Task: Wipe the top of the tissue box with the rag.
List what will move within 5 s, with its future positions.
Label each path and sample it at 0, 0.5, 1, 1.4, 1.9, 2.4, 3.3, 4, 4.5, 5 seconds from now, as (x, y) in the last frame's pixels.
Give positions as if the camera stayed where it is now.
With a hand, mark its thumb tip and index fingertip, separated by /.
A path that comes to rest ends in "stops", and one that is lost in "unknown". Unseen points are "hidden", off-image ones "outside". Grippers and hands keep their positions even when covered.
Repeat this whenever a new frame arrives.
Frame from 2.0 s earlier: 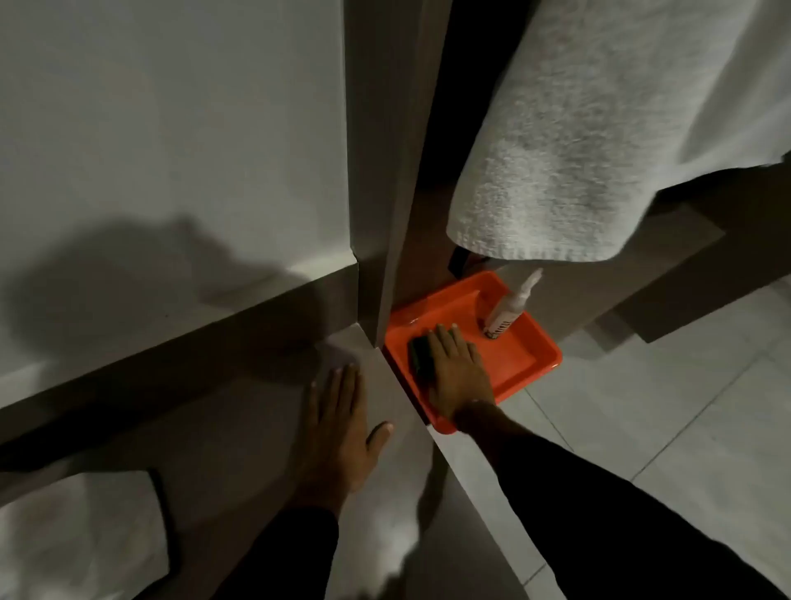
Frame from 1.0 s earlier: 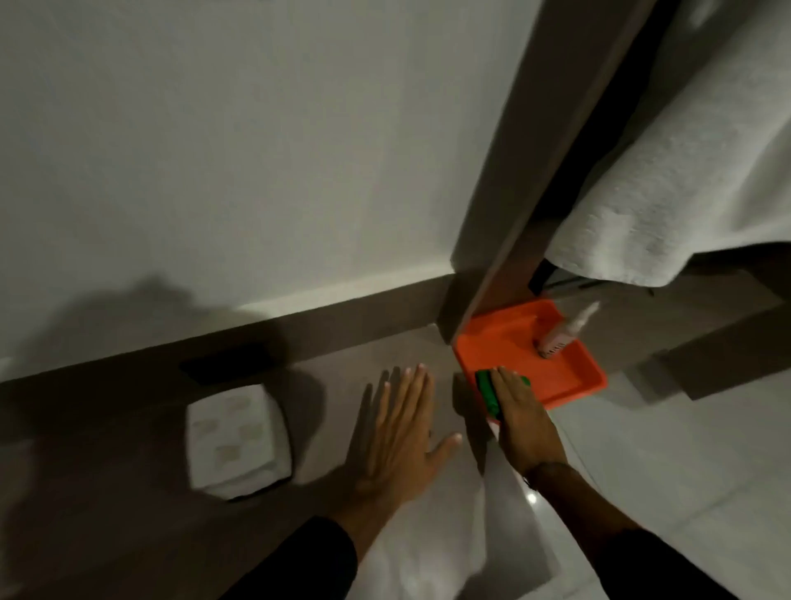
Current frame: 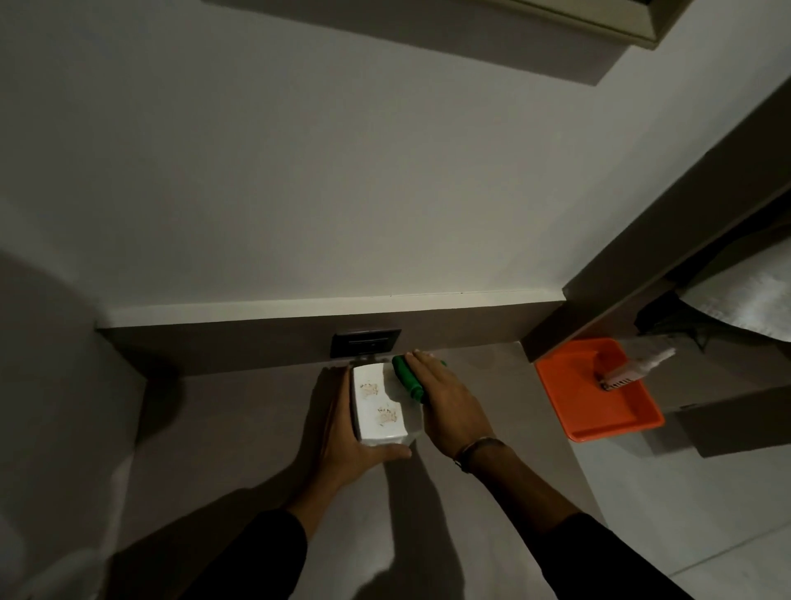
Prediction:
green rag: (409, 377) (399, 377) (402, 412) (387, 394) (384, 418) (391, 403) (389, 391) (407, 428) (380, 438) (381, 379)
left hand: (407, 458)/(363, 380) (408, 449)/(356, 373) (401, 449)/(359, 381) (404, 442)/(352, 383) (402, 436)/(351, 380) (405, 448)/(357, 387) (401, 450)/(361, 385) (400, 447)/(360, 390) (383, 432)/(375, 404) (389, 446)/(353, 401)
right hand: (422, 396)/(413, 352) (413, 399)/(398, 349) (428, 432)/(389, 387) (400, 417)/(376, 370) (409, 442)/(373, 400) (403, 427)/(377, 378) (395, 427)/(377, 374) (435, 444)/(392, 402) (396, 466)/(363, 423) (383, 414)/(362, 364)

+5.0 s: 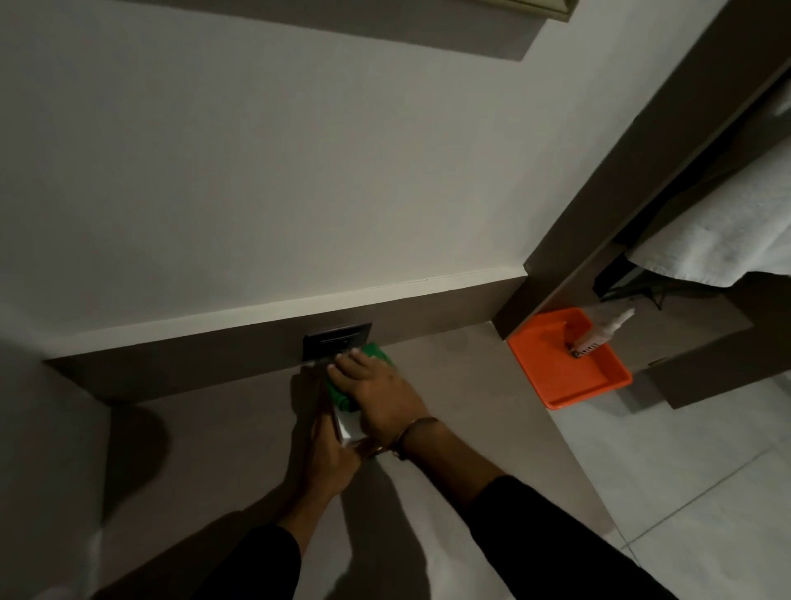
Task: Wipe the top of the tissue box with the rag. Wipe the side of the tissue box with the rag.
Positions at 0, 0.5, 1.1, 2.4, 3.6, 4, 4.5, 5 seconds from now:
green rag: (353, 375) (419, 405) (454, 457) (414, 445) (423, 413) (417, 427) (411, 438) (407, 442)
left hand: (372, 440)/(331, 401) (366, 425)/(324, 374) (410, 382)/(406, 350) (408, 394)/(423, 366) (402, 388)/(423, 366) (402, 387)/(422, 363) (409, 390)/(424, 363) (409, 387)/(426, 362)
right hand: (360, 409)/(333, 362) (436, 425)/(420, 381) (446, 450)/(454, 438) (405, 448)/(415, 430) (428, 410)/(433, 396) (418, 425)/(427, 412) (413, 437)/(420, 426) (410, 436)/(417, 434)

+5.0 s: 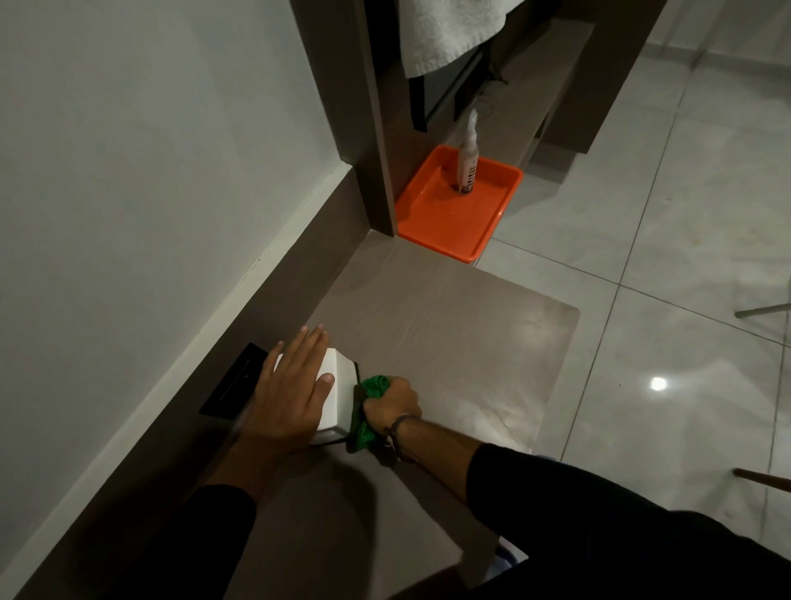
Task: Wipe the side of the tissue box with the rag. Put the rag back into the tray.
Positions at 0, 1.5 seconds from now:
green rag: (368, 406) (425, 230)
left hand: (322, 371)/(322, 332) (409, 274)/(377, 252)
right hand: (364, 401)/(373, 390) (438, 234)/(417, 214)

